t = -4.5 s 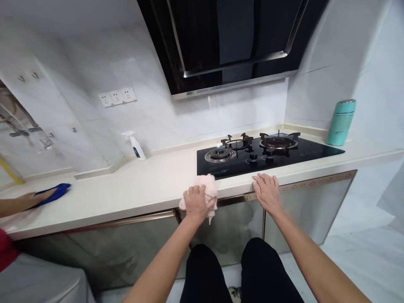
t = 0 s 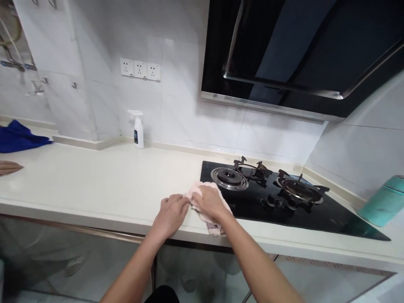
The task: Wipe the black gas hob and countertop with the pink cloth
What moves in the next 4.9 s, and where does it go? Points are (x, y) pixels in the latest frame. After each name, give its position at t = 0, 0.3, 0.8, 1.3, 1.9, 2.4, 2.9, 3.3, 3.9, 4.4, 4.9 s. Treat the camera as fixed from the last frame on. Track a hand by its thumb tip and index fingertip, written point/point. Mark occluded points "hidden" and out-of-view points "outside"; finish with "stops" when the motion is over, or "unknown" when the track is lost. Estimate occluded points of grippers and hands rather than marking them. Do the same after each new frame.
pink cloth: (207, 205) (208, 219) (251, 221) (197, 222) (291, 227) (326, 235) (210, 221) (202, 230) (201, 225) (147, 227) (103, 224)
left hand: (186, 205)/(189, 205) (180, 202)/(184, 205) (188, 201)/(189, 205) (183, 195)/(185, 196) (188, 198)/(185, 198) (189, 200)/(186, 200) (188, 197)/(186, 198) (190, 206)/(190, 200) (228, 252)/(226, 219) (163, 240)/(163, 212) (127, 228)/(125, 208)
right hand: (196, 194)/(197, 196) (196, 219)/(200, 215) (244, 217)/(249, 217) (182, 229)/(190, 224) (293, 217)/(288, 217) (319, 224)/(324, 231) (186, 221)/(198, 214) (208, 211)/(204, 204) (242, 209)/(241, 204) (241, 214)/(242, 204) (240, 212)/(241, 203)

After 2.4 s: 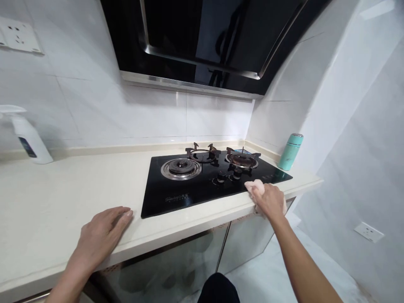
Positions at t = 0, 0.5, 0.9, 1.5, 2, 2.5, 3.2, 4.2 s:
pink cloth: (260, 194) (159, 228) (146, 246) (153, 235) (64, 279) outside (168, 241) (28, 261)
left hand: (130, 214)/(130, 214) (127, 212)/(129, 213) (122, 226)/(124, 217) (187, 248)/(180, 217) (100, 280)/(92, 246) (23, 301)/(12, 272) (193, 250)/(190, 226) (49, 244)/(24, 227)
right hand: (255, 188)/(259, 191) (125, 244)/(144, 226) (147, 222)/(145, 214) (195, 199)/(195, 194) (197, 203)/(198, 193) (195, 202)/(196, 193) (201, 203)/(198, 195) (196, 204)/(196, 194)

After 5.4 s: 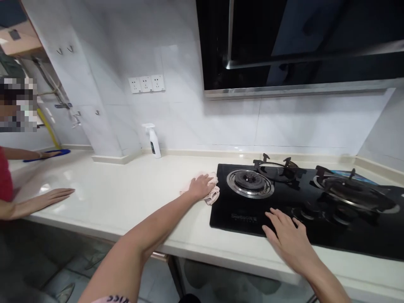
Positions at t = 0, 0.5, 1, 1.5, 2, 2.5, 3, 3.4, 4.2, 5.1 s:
pink cloth: (206, 188) (173, 220) (185, 217) (217, 221) (225, 211) (280, 214) (268, 248) (268, 228) (207, 235) (183, 231)
left hand: (213, 184)/(213, 179) (177, 214)/(180, 202) (192, 206)/(194, 200) (217, 210)/(218, 199) (243, 208)/(238, 194) (308, 222)/(295, 198) (284, 260)/(294, 241) (293, 229)/(285, 208) (215, 230)/(213, 211) (193, 228)/(195, 219)
right hand: (265, 227)/(264, 216) (266, 228)/(265, 215) (265, 226)/(264, 213) (265, 222)/(263, 213) (310, 235)/(304, 229) (310, 233)/(305, 230) (316, 239)/(306, 230) (312, 235)/(306, 231) (309, 239)/(305, 234) (315, 249)/(305, 235)

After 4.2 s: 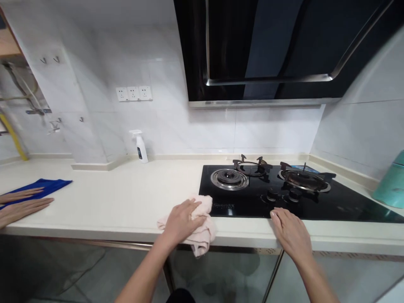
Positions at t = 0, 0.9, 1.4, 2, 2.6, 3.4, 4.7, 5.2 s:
pink cloth: (194, 225) (173, 223) (177, 227) (178, 232) (190, 220) (235, 203) (253, 218) (327, 229)
left hand: (201, 220)/(199, 205) (182, 219)/(184, 213) (185, 220)/(182, 214) (188, 228)/(182, 220) (191, 208)/(188, 202) (255, 203)/(245, 189) (224, 219)/(222, 206) (224, 221)/(222, 209)
right hand: (272, 217)/(271, 215) (276, 223)/(271, 215) (277, 229)/(272, 218) (279, 230)/(274, 221) (277, 228)/(272, 219) (279, 227)/(274, 223) (244, 223)/(241, 218) (329, 204)/(320, 213)

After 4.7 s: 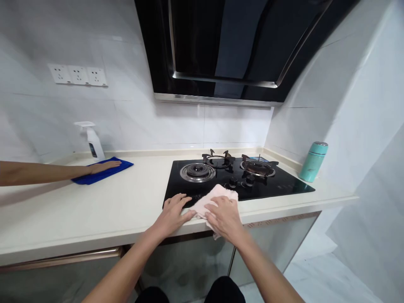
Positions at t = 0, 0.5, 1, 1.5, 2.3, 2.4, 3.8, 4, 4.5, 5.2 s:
pink cloth: (216, 205) (268, 203) (237, 177) (238, 183) (229, 197) (214, 201) (299, 196) (283, 194) (287, 193) (252, 206)
right hand: (208, 210)/(206, 206) (269, 184)/(265, 192) (234, 165)/(239, 160) (239, 174)/(238, 176) (223, 198)/(224, 188) (211, 204)/(209, 196) (310, 173)/(309, 171) (297, 177)/(298, 178) (275, 182)/(277, 179) (247, 203)/(247, 197)

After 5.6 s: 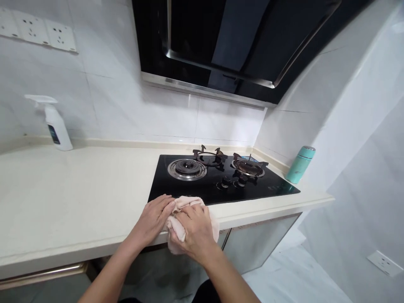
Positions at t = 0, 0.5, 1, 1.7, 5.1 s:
pink cloth: (191, 222) (275, 206) (283, 187) (238, 227) (138, 227)
left hand: (173, 204)/(178, 201) (178, 211)/(176, 202) (177, 213)/(174, 200) (182, 210)/(178, 199) unknown
right hand: (172, 228)/(174, 217) (274, 187)/(275, 192) (274, 176)/(277, 177) (242, 213)/(239, 213) (129, 232)/(138, 216)

